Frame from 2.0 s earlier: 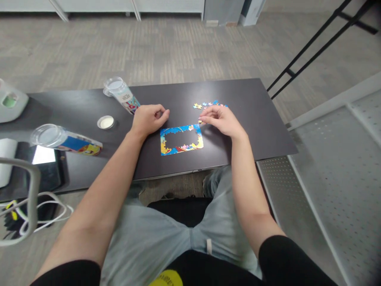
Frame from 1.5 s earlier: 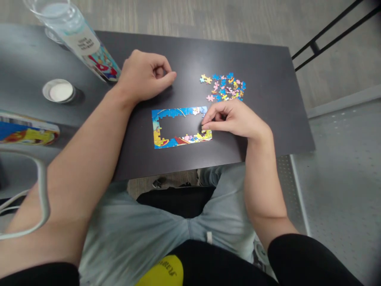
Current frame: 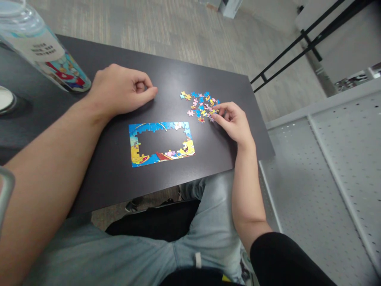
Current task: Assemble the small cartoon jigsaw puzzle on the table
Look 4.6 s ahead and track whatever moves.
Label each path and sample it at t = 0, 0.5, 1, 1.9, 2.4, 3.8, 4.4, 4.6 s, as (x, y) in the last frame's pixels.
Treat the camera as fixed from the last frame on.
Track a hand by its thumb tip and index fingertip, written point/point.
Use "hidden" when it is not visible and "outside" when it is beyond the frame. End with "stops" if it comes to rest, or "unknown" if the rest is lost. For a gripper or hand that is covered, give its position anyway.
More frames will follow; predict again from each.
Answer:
orange and pink puzzle piece: (202, 120) (202, 120) hidden hidden (202, 121) (187, 137) (183, 141) (184, 142)
yellow SpongeBob eye puzzle piece: hidden (205, 115) (183, 141) (184, 149) stops
right hand: (210, 118)/(210, 113) (205, 117)/(205, 114) (184, 140)/(187, 139) (186, 133)/(190, 131) (203, 124)/(204, 118) (181, 143)/(189, 133) (177, 147)/(186, 139) (177, 147)/(185, 139)

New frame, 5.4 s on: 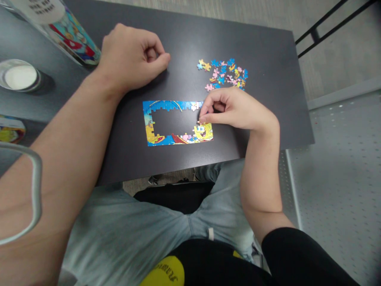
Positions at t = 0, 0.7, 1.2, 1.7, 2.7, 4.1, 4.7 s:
left hand: (168, 57)/(166, 61) (168, 56)/(165, 60) (166, 56)/(160, 57) (165, 56)/(161, 58) (186, 91)/(182, 87) (162, 93)/(160, 94) (164, 93)/(162, 94)
right hand: (190, 129)/(202, 119) (195, 128)/(205, 121) (198, 128)/(203, 118) (199, 122)/(210, 114) (238, 77)/(239, 68) (228, 81)/(230, 79) (232, 78)/(230, 75)

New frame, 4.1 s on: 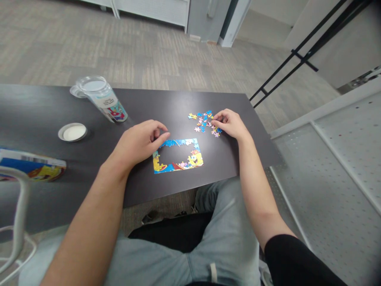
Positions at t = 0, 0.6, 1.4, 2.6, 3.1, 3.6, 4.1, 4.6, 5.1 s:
pink and yellow puzzle piece: (212, 121) (213, 118) (210, 121) (187, 151) (189, 153) (188, 153) (190, 156) (188, 158) (186, 163)
left hand: (167, 135)/(165, 135) (169, 136)/(166, 135) (169, 136)/(168, 135) (187, 149)/(180, 137) (192, 154)/(180, 145) (192, 154)/(186, 152) (190, 159)/(186, 157) (188, 160)/(184, 158) (185, 166)/(182, 163)
right hand: (212, 123)/(213, 122) (214, 121)/(213, 119) (208, 124)/(212, 121) (185, 155)/(186, 148) (188, 157)/(184, 137) (188, 157)/(181, 134) (188, 157)/(191, 143) (189, 154)/(192, 143) (193, 155)/(191, 144)

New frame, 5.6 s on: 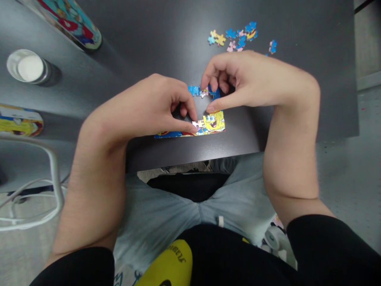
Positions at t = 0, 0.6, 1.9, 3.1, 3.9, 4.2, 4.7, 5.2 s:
pink and yellow puzzle piece: (198, 124) (193, 120) (196, 114) (198, 103) (210, 108) stops
left hand: (196, 127)/(194, 125) (194, 121)/(191, 121) (198, 118)/(194, 117) (209, 99)/(199, 83) (216, 110)/(209, 108) (212, 111)/(206, 109) (213, 110)/(205, 108) (217, 111)/(206, 110)
right hand: (207, 116)/(208, 94) (205, 117)/(208, 97) (207, 103)/(212, 88) (196, 111)/(206, 108) (213, 83)/(212, 86) (211, 84)/(209, 85) (211, 84)/(208, 83) (210, 86)/(204, 82)

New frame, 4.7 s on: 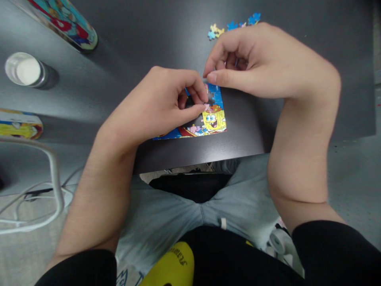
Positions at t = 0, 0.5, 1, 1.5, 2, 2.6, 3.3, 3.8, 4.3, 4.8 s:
pink Patrick face puzzle piece: hidden hidden hidden (257, 56) (257, 56) (243, 52) (229, 64) (195, 94) stops
left hand: (214, 110)/(205, 108) (217, 111)/(206, 110) (217, 101)/(204, 103) (160, 62)/(169, 68) (171, 74)/(163, 82) (162, 76)/(155, 78) (163, 77)/(159, 78) (167, 78)/(163, 76) stops
right hand: (212, 82)/(208, 81) (211, 84)/(204, 80) (214, 79)/(209, 77) (309, 15)/(310, 8) (251, 77)/(263, 67) (243, 60)/(242, 57) (227, 75)/(231, 67) (198, 102)/(198, 99) (194, 106)/(202, 96) (196, 106)/(199, 97)

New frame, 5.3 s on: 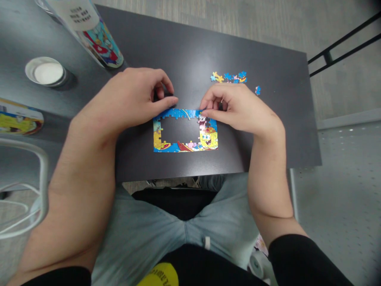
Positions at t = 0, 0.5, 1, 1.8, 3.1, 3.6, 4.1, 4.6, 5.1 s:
left hand: (177, 101)/(172, 96) (178, 100)/(172, 95) (177, 101)/(173, 96) (172, 100)/(169, 96) stops
right hand: (197, 119)/(203, 115) (199, 119)/(199, 113) (200, 115)/(204, 107) (229, 87)/(233, 84) (236, 90)/(233, 88) (240, 98)/(235, 92) (233, 97)/(222, 91) (246, 92)/(237, 80) (215, 91)/(210, 83)

